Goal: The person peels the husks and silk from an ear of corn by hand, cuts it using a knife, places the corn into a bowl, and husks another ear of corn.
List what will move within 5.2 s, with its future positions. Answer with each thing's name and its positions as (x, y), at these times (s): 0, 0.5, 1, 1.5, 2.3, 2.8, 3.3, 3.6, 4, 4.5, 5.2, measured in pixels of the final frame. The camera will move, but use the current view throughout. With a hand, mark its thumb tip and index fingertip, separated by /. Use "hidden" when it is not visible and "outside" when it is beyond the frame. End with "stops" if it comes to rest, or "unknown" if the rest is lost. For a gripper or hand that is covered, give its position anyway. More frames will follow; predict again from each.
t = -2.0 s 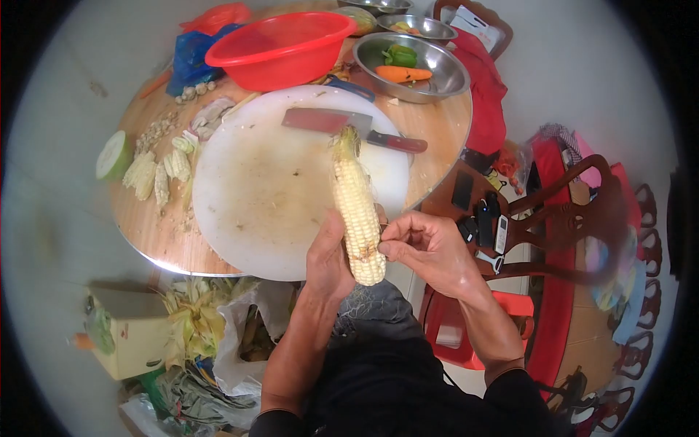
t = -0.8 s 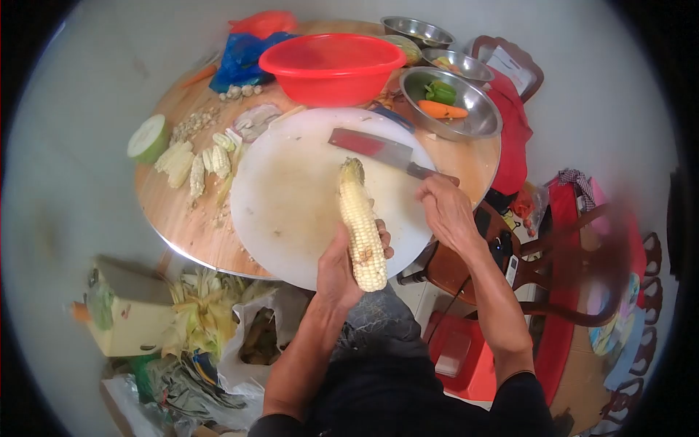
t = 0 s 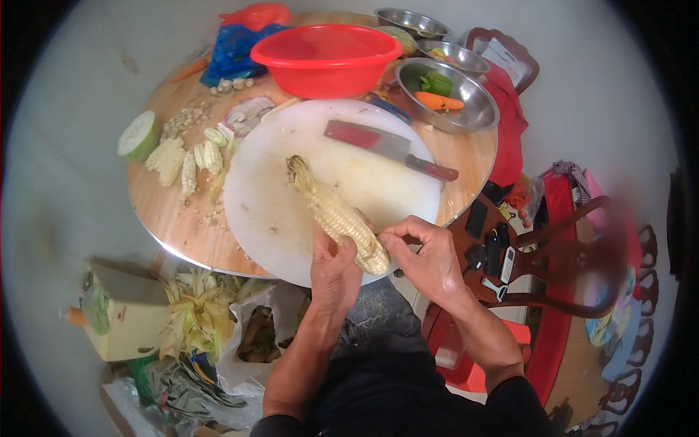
husked ear of pale yellow corn: (339, 216) (345, 220) (360, 218) (353, 223) (355, 220) (364, 218) (357, 225) (355, 221) (356, 218) stops
left hand: (346, 233)/(340, 201) (348, 238)/(348, 208) (381, 247)/(361, 208) (349, 236)/(351, 205) (367, 242)/(360, 207) (378, 244)/(363, 205) (328, 221)/(361, 196) (341, 229)/(360, 205) (355, 232)/(357, 204) (353, 228)/(355, 201) (358, 226)/(357, 200)
right hand: (383, 246)/(386, 233) (388, 250)/(388, 240) (396, 256)/(398, 246) (414, 242)/(402, 241) (398, 255)/(398, 246) (403, 249)/(404, 241) (414, 243)/(403, 237) (398, 256)/(396, 244) (393, 255)/(399, 246) (400, 248)/(402, 235) (402, 246)/(401, 235)

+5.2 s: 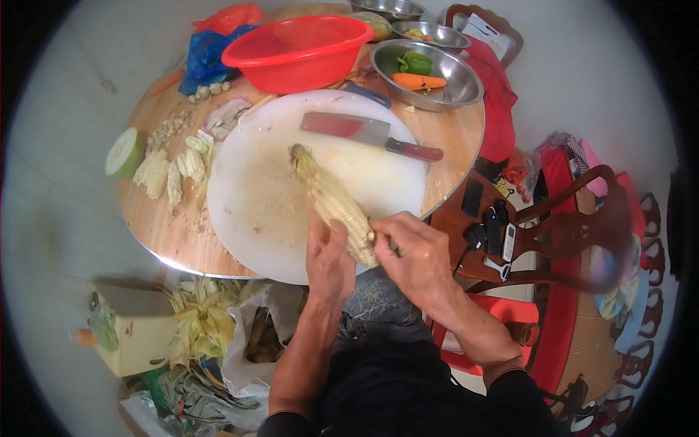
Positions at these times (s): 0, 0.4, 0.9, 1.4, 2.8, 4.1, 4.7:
left hand: (334, 219)/(333, 191) (332, 217)/(338, 192) (323, 218)/(343, 194) (335, 220)/(344, 194) (333, 219)/(340, 195) (352, 227)/(337, 194) (324, 222)/(337, 199)
right hand: (384, 235)/(381, 223) (381, 239)/(381, 226) (394, 230)/(389, 223) (381, 241)/(384, 230) (381, 253)/(382, 237) (383, 245)/(387, 239) (388, 246)/(386, 235)

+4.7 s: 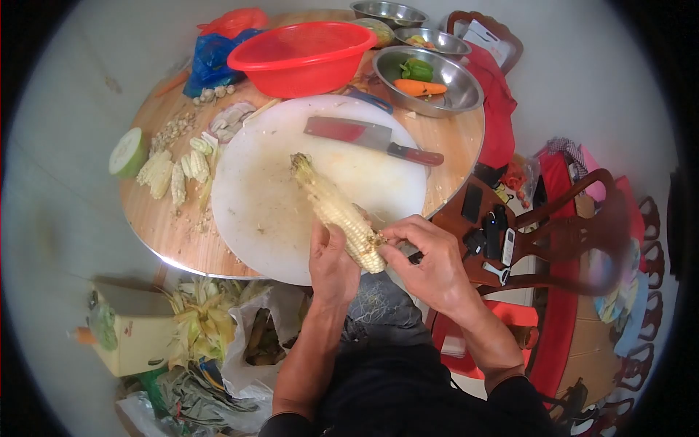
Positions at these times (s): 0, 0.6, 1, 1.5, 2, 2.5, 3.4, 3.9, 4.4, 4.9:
husked ear of pale yellow corn: (340, 215) (343, 220) (356, 220) (366, 219) (369, 220) (369, 216) (373, 214) (361, 222) stops
left hand: (328, 222)/(341, 201) (316, 217)/(345, 193) (329, 212)/(358, 191) (349, 215)/(369, 200) (353, 214)/(368, 197) (358, 214)/(371, 196) (374, 218)/(368, 194) (373, 235)/(345, 205) (365, 232)/(352, 203) (352, 229)/(359, 207)
right hand: (391, 246)/(388, 235) (417, 234)/(408, 228) (412, 247)/(411, 238) (406, 257)/(397, 251) (406, 250)/(406, 242) (400, 256)/(400, 247) (403, 259)/(409, 252) (405, 259)/(407, 248) (418, 246)/(413, 235) (412, 248)/(415, 234)

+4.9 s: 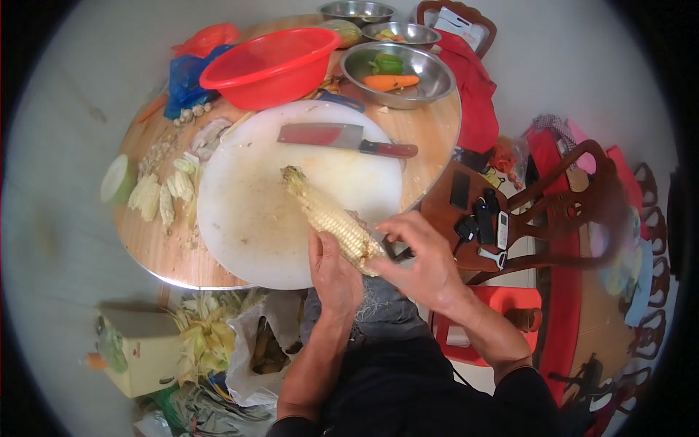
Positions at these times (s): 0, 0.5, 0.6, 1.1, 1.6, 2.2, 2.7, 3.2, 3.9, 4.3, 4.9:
husked ear of pale yellow corn: (335, 222) (337, 225) (337, 225) (342, 225) (338, 222) (322, 225) (279, 223) (198, 241) (205, 226) (209, 226) (266, 213)
left hand: (323, 231)/(330, 208) (312, 232)/(336, 209) (311, 234)/(335, 209) (324, 233)/(334, 207) (330, 235)/(329, 208) (294, 230)/(318, 203) (259, 229)/(277, 210) (175, 247)/(192, 219) (182, 232)/(205, 207) (183, 227)/(209, 203) (241, 216)/(253, 195)
right hand: (385, 243)/(386, 229) (378, 249)/(378, 236) (372, 254)/(378, 239) (387, 238)/(385, 228) (379, 253)/(383, 242) (392, 232)/(385, 225) (316, 240)/(314, 229) (234, 173)/(234, 172) (205, 139)/(205, 136) (200, 130)/(203, 129) (249, 186)/(255, 184)

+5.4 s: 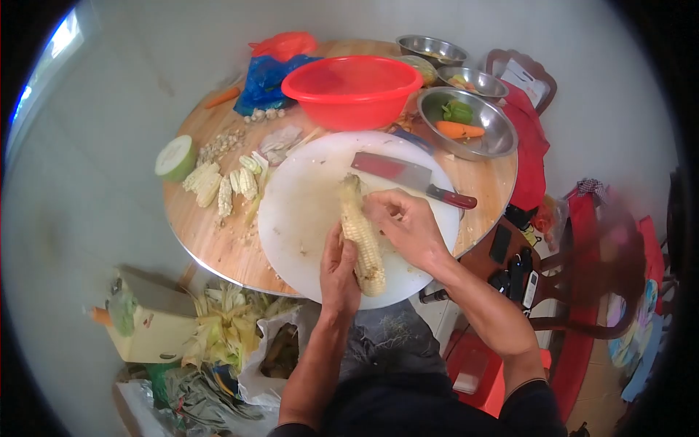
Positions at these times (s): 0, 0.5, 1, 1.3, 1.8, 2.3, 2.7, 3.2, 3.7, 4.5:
husked ear of pale yellow corn: (362, 239) (357, 244) (354, 249) (367, 252) (372, 255) (368, 257) (371, 264) (363, 262) (364, 253) (372, 259)
left hand: (348, 237)/(349, 218) (343, 237)/(344, 217) (331, 236)/(357, 229) (342, 238)/(363, 229) (362, 247)/(373, 235) (351, 241)/(370, 233) (360, 251)/(377, 240) (351, 243)/(369, 234) (360, 243)/(359, 225) (354, 240)/(364, 226)
right hand: (372, 206)/(371, 205) (388, 219)/(384, 224) (437, 191)/(426, 191) (369, 214)/(371, 221) (389, 205)/(392, 211) (413, 200)/(406, 207) (390, 222)/(394, 225) (410, 251)/(406, 264) (377, 281)/(393, 274) (381, 228)/(395, 228)

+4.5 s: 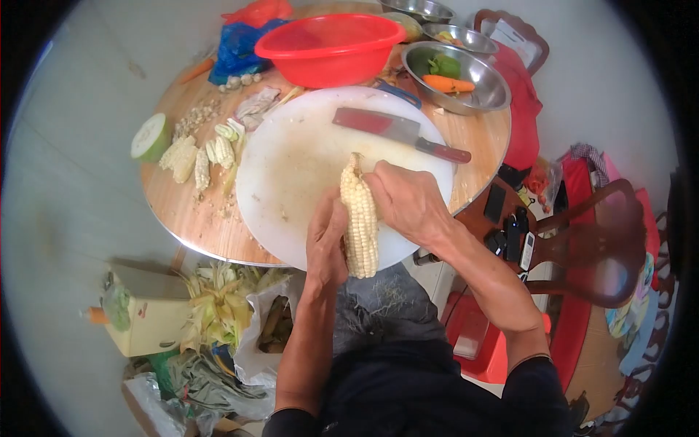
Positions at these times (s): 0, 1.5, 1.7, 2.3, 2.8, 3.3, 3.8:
husked ear of pale yellow corn: (359, 220) (357, 226) (346, 223) (299, 218) (133, 277) (289, 225) (375, 226)
left hand: (337, 199)/(348, 183) (334, 203)/(356, 194) (319, 200)/(344, 191) (263, 199)/(290, 183) (96, 271)/(107, 228) (250, 224)/(269, 205) (364, 227)/(360, 224)
right hand: (367, 183)/(383, 183) (371, 202)/(381, 205) (361, 241)/(379, 241) (364, 278)/(370, 270) (217, 281)/(211, 259) (299, 275)/(304, 229) (411, 244)/(376, 246)

